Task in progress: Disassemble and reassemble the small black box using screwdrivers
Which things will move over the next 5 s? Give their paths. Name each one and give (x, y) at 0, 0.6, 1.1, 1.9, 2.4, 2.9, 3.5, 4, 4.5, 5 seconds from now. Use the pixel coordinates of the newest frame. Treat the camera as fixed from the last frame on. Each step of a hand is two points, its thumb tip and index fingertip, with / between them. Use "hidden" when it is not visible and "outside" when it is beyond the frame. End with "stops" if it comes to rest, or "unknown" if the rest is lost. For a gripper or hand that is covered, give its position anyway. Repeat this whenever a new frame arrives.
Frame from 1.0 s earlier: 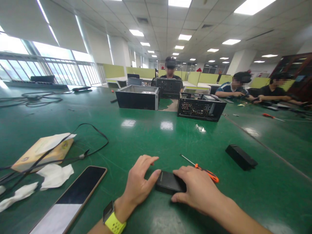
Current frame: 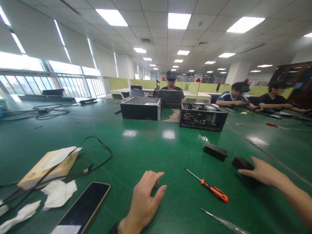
orange-handled screwdriver: (209, 187) (209, 187) (218, 179) (204, 167) (200, 181) (200, 179) (214, 176) (215, 190) stops
clear-handled tester screwdriver: (227, 224) (227, 224) (227, 224) (227, 224) (227, 224) (227, 224) (227, 224) (229, 229) (222, 212) (224, 206)
left hand: (164, 185)/(165, 176) (179, 211)/(172, 178) (176, 201)/(174, 187) (176, 201)/(175, 187) (176, 202)/(175, 188) (177, 202)/(175, 188) (177, 201)/(174, 187) (176, 199)/(174, 186) stops

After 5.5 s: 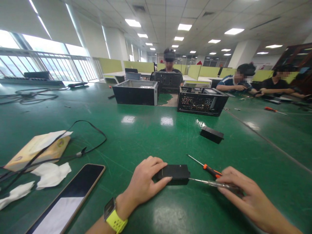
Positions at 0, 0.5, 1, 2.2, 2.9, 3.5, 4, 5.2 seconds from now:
small black box: (212, 135) (212, 135) (212, 135) (212, 135) (212, 135) (182, 149) (168, 175) (168, 175)
small black box: (174, 175) (175, 178) (173, 178) (173, 177) (244, 157) stops
flat black box lid: (174, 171) (175, 175) (174, 174) (173, 174) (245, 154) stops
orange-handled screwdriver: (210, 170) (210, 170) (210, 170) (210, 170) (210, 170) (213, 161) (215, 154) (185, 161)
clear-handled tester screwdriver: (217, 185) (206, 179) (199, 182) hidden (215, 195) stops
left hand: (169, 178)/(168, 167) (169, 182)/(169, 168) (170, 188)/(167, 160) (164, 181)/(168, 169) (160, 167)/(160, 159) (167, 178)/(160, 150) (169, 179)/(167, 166) (170, 180)/(168, 168)
right hand: (222, 188)/(216, 186) (212, 183)/(206, 178) (206, 185)/(202, 181) (180, 189)/(176, 169) (246, 154)/(252, 156) (188, 154)/(188, 146) (218, 158)/(215, 158) (186, 153)/(192, 161)

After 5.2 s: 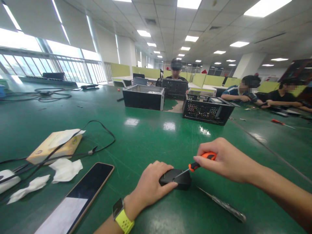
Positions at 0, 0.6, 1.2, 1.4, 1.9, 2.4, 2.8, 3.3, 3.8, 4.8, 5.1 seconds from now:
small black box: (176, 179) (175, 180) (177, 179) (179, 179) (179, 177) (174, 175) (175, 177) (175, 179) (174, 177) (227, 144) (217, 139)
small black box: (250, 168) (250, 168) (250, 168) (250, 168) (250, 168) (250, 168) (250, 168) (250, 168) (250, 168) (250, 168) (232, 169)
flat black box lid: (251, 165) (251, 165) (251, 165) (251, 165) (251, 165) (251, 165) (251, 165) (251, 165) (251, 165) (251, 165) (234, 165)
orange-handled screwdriver: (197, 165) (194, 167) (222, 182) stops
clear-handled tester screwdriver: (223, 205) (223, 205) (223, 205) (219, 204) (212, 186) (196, 181) (212, 202) stops
left hand: (177, 185)/(175, 173) (176, 185)/(175, 172) (177, 183)/(175, 171) (176, 182)/(175, 171) (176, 182)/(175, 171) (177, 192)/(171, 158) (175, 179)/(170, 170) (166, 168)/(168, 164) (159, 162)/(165, 163) (160, 162)/(164, 163) (166, 166)/(167, 163)
right hand: (195, 159)/(201, 167) (195, 165)/(197, 168) (228, 190)/(226, 183) (225, 211)/(220, 203) (213, 189)/(207, 188) (202, 183)/(198, 183) (209, 203)/(207, 197) (178, 187)/(177, 175) (180, 193)/(180, 176) (226, 143)/(231, 144) unknown

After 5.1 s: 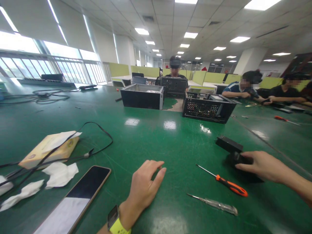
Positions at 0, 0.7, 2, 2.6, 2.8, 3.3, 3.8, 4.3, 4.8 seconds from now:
small black box: (235, 170) (180, 174) (181, 177) (180, 179) stops
flat black box lid: (237, 167) (181, 171) (181, 174) (180, 175) stops
orange-handled screwdriver: (224, 181) (224, 185) (214, 160) (200, 169) (201, 169) (200, 169) (218, 172) (210, 180) (210, 180)
clear-handled tester screwdriver: (214, 204) (214, 204) (214, 204) (214, 204) (214, 204) (214, 204) (214, 204) (212, 207) (221, 196)
left hand: (164, 168)/(165, 164) (173, 178)/(173, 167) (173, 181)/(174, 168) stops

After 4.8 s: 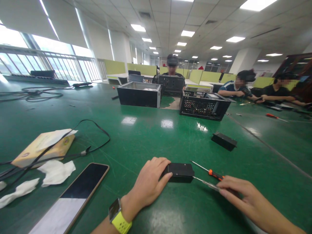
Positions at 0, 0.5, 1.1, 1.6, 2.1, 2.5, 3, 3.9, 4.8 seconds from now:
flat black box lid: (179, 170) (179, 170) (179, 169) (178, 170) (178, 170) (177, 169) (177, 169) (187, 156) (190, 184)
clear-handled tester screwdriver: (215, 188) (205, 173) (201, 176) (213, 182) (199, 173) (197, 171) (195, 171) (193, 173) (197, 171)
left hand: (170, 174)/(172, 165) (170, 175)/(172, 165) (169, 176)/(169, 162) (170, 176)/(170, 165) (171, 178)/(169, 166) (169, 178)/(169, 167) (169, 178)/(168, 167) (170, 178)/(168, 166) (191, 201)/(191, 186)
right hand: (221, 191)/(215, 191) (209, 174)/(203, 174) (204, 182)/(200, 178) (218, 184)/(211, 184) (203, 173)/(197, 173) (198, 174)/(195, 173) (197, 173)/(193, 173) (195, 179)/(191, 176) (198, 179)/(194, 174)

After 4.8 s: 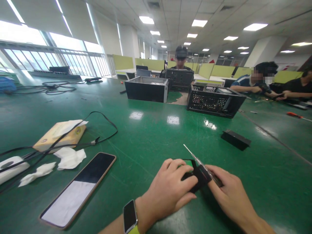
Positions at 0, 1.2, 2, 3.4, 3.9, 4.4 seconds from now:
small black box: (189, 165) (189, 165) (189, 165) (185, 175) (181, 172) (181, 170)
flat black box lid: (196, 180) (188, 198) (203, 213) (186, 165) (182, 164) (181, 164)
clear-handled tester screwdriver: (204, 168) (193, 182) (193, 189) (190, 188) stops
left hand: (196, 198)/(197, 183) outside outside (169, 171)/(179, 166) (173, 171)/(173, 155) (173, 171)/(173, 155)
right hand: (204, 176)/(200, 170) (198, 187)/(191, 181) (201, 188)/(192, 185) (202, 174)/(196, 162) (196, 171)/(190, 161) (188, 172)/(187, 157)

